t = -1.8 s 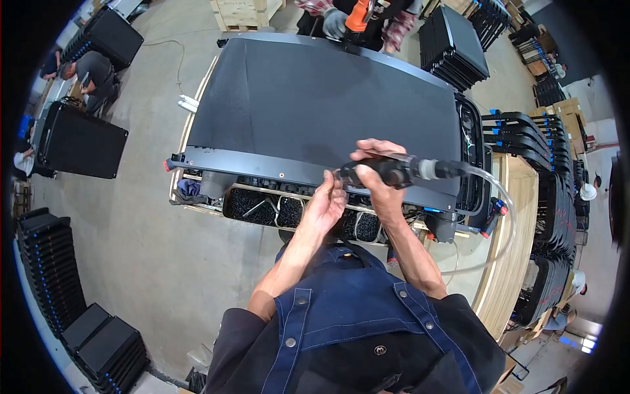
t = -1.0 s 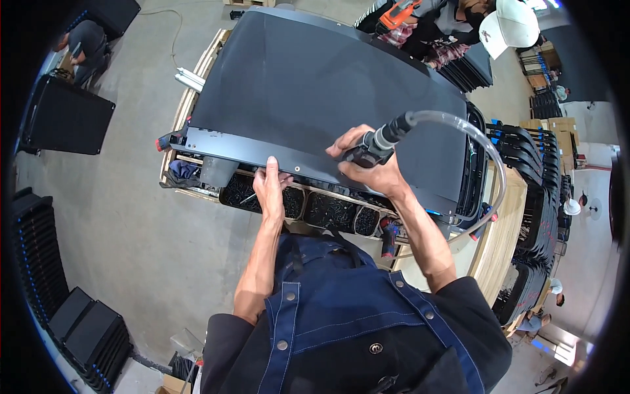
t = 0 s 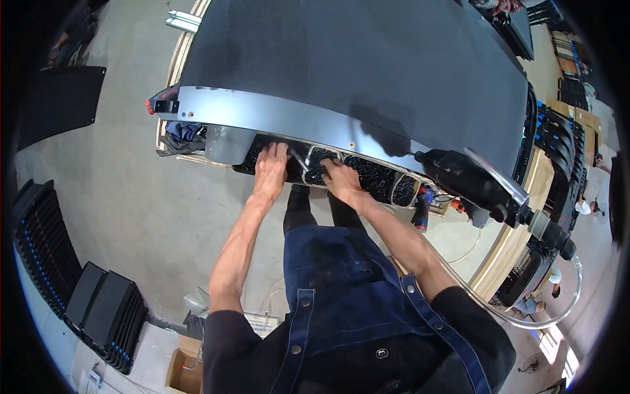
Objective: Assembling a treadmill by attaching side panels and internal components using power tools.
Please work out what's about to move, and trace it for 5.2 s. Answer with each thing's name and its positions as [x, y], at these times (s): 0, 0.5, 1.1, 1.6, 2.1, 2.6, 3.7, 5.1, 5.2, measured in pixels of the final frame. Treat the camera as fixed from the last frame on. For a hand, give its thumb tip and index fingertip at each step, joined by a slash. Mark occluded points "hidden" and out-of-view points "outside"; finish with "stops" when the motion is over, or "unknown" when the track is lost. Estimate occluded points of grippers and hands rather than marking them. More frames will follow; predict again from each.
black pneumatic screwdriver: [482, 187] [482, 187] [482, 187] [482, 187] [492, 176] [491, 180] [482, 181] [470, 173] [511, 186]
L-shaped metal wrench: [298, 159] [313, 248] [388, 298] [440, 286] [361, 230] [362, 188] [370, 186] [300, 166] [300, 165]
left hand: [285, 157]/[284, 148] [310, 212]/[317, 213] [373, 230]/[366, 220] [389, 242]/[402, 235] [367, 168]/[367, 175] [390, 136]/[390, 141] [390, 138]/[389, 133] [301, 160]/[301, 156] [293, 155]/[286, 146]
right hand: [325, 172]/[325, 162] [323, 176]/[322, 173] [397, 223]/[384, 217] [421, 238]/[409, 233] [441, 175]/[461, 114] [444, 176]/[465, 139] [438, 174]/[465, 144] [436, 154]/[461, 129] [486, 162]/[511, 134]

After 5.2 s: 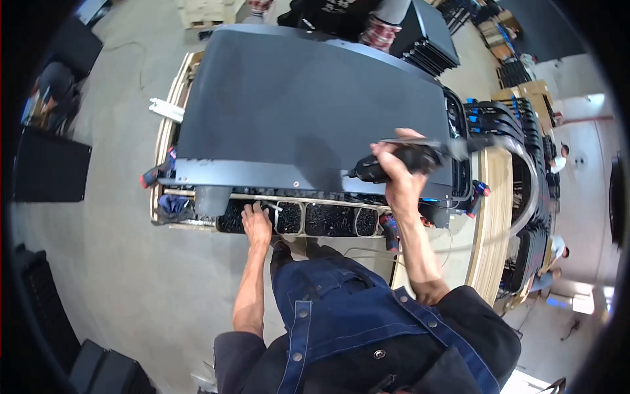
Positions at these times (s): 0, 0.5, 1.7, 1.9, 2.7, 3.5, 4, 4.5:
black pneumatic screwdriver: [406, 161] [467, 263] [449, 222] [449, 222] [449, 222] [449, 222] hidden hidden
orange pneumatic screwdriver: hidden hidden [416, 230] [411, 230] [452, 263] [478, 284] [466, 258] [473, 241]
bunch of small black screws: hidden hidden hidden hidden [317, 225] [320, 221] [343, 231] [407, 243]
left hand: [265, 210]/[258, 204] [320, 186]/[322, 184] [306, 205]/[311, 207] [313, 231]/[307, 228] [319, 225]/[321, 220] [320, 220]/[321, 213] [344, 223]/[348, 222] [407, 238]/[409, 234]
right hand: [383, 155]/[401, 129] [452, 258]/[455, 261] [414, 233]/[417, 232] [403, 226]/[407, 221] [456, 260]/[454, 257] [488, 284]/[487, 269] [469, 255]/[473, 234] [476, 238]/[479, 226]

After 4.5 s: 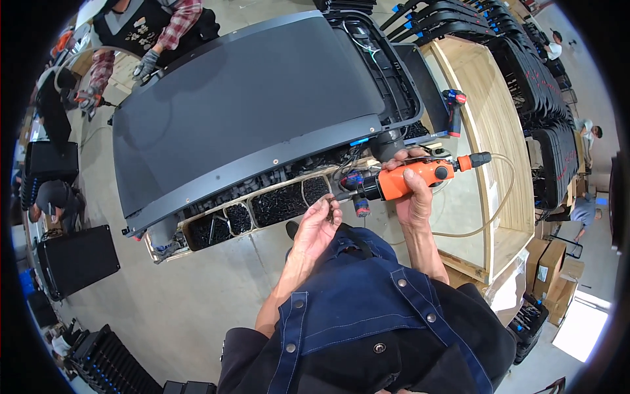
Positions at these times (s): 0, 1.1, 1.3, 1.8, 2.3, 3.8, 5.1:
orange pneumatic screwdriver: [411, 177] [399, 105] [402, 104] [401, 104] [422, 130] [282, 134] [223, 170]
bunch of small black screws: [330, 208] [373, 163] [364, 177] [358, 173] [342, 182] hidden [210, 212]
left hand: [325, 204]/[331, 196] [369, 153]/[378, 155] [363, 170]/[372, 170] [358, 166]/[366, 166] [329, 170]/[339, 165] [262, 193]/[270, 199] [201, 200]/[211, 204]
right hand: [408, 173]/[413, 152] [374, 120]/[374, 96] [377, 116]/[377, 93] [377, 117]/[379, 96] [407, 132]/[407, 104] [260, 151]/[259, 123] [210, 176]/[219, 145]

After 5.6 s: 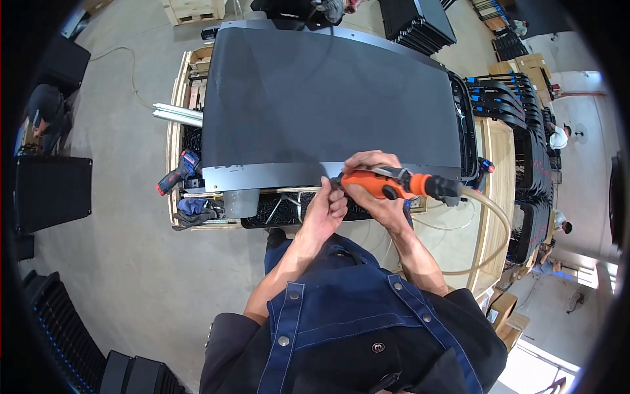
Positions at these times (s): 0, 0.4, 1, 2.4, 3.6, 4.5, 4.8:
orange pneumatic screwdriver: [384, 184] [368, 176] [404, 182] [194, 183] [439, 257] [435, 204] [438, 201]
bunch of small black screws: [334, 206] [325, 211] [311, 218] hidden [330, 224] hidden hidden
left hand: [321, 179]/[340, 183] [314, 210]/[325, 208] [304, 217]/[311, 213] [249, 206]/[262, 212] [333, 212]/[338, 216] [378, 215]/[375, 217] [449, 226]/[443, 229]
right hand: [349, 185]/[362, 163] [337, 178]/[344, 161] [391, 183]/[395, 153] [196, 195]/[186, 170] [438, 246]/[443, 249] [425, 205]/[428, 201] [440, 233]/[436, 225]

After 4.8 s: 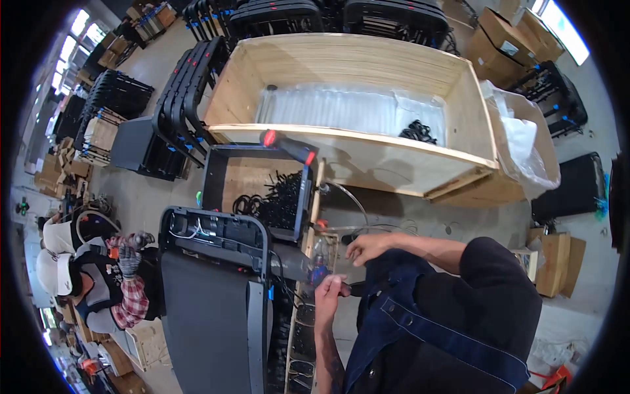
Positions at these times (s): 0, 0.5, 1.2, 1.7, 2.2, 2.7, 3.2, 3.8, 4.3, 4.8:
steel roller with black pulley: [269, 103] [269, 103] [269, 124] [295, 87] [294, 162] [242, 243] [253, 236] [276, 230] [298, 244] [264, 303]
black rubber drive belt: [246, 206] [246, 206] [246, 206] [246, 206] [246, 206] [246, 206] [242, 206] [240, 208] [274, 251] [216, 246]
left hand: [334, 279]/[341, 277] [252, 115]/[252, 119] [264, 117]/[263, 121] [291, 103]/[284, 84] [310, 183]/[287, 171] [288, 258]/[294, 254] [285, 241]/[288, 240] [282, 230]/[274, 230] [302, 242]/[284, 246] [231, 238]/[221, 249]
right hand: [353, 264]/[345, 256] [300, 119]/[298, 124] [267, 140]/[270, 143] [338, 91]/[331, 97] [271, 158]/[276, 164] [251, 213]/[250, 209] [253, 209]/[248, 204] [246, 190]/[247, 198] [299, 240]/[294, 236] [240, 250]/[208, 242]

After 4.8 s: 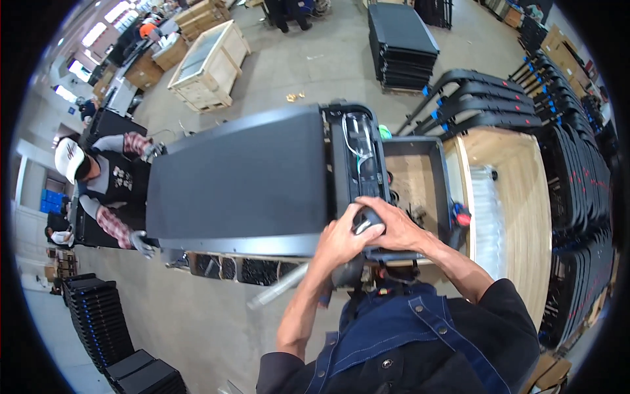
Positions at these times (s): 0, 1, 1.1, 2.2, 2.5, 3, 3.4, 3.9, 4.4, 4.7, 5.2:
steel roller with black pulley: [313, 266] hidden hidden [342, 241] [343, 234] [339, 241] [338, 239] [339, 237] stops
black rubber drive belt: [368, 219] hidden hidden [336, 101] stops
long black bolt: hidden hidden hidden hidden hidden hidden [400, 216] [390, 235] [362, 233] [354, 233] hidden
left hand: [376, 225]/[357, 204] [277, 181]/[269, 173] [278, 204]/[270, 197] [345, 252]/[339, 251] [349, 244]/[344, 245] [342, 246]/[335, 248] [341, 246]/[332, 248] [337, 236]/[347, 228] [331, 236]/[343, 234] [331, 241]/[341, 237] [334, 239]/[334, 237]
right hand: [364, 235]/[364, 195] [283, 101]/[297, 110] [283, 106]/[296, 113] [337, 102]/[346, 110] [338, 95]/[346, 102] [391, 146]/[391, 150] [397, 218]/[400, 214] [395, 235]/[392, 235] [371, 245]/[370, 242] [363, 245]/[361, 241] [437, 234]/[448, 227]

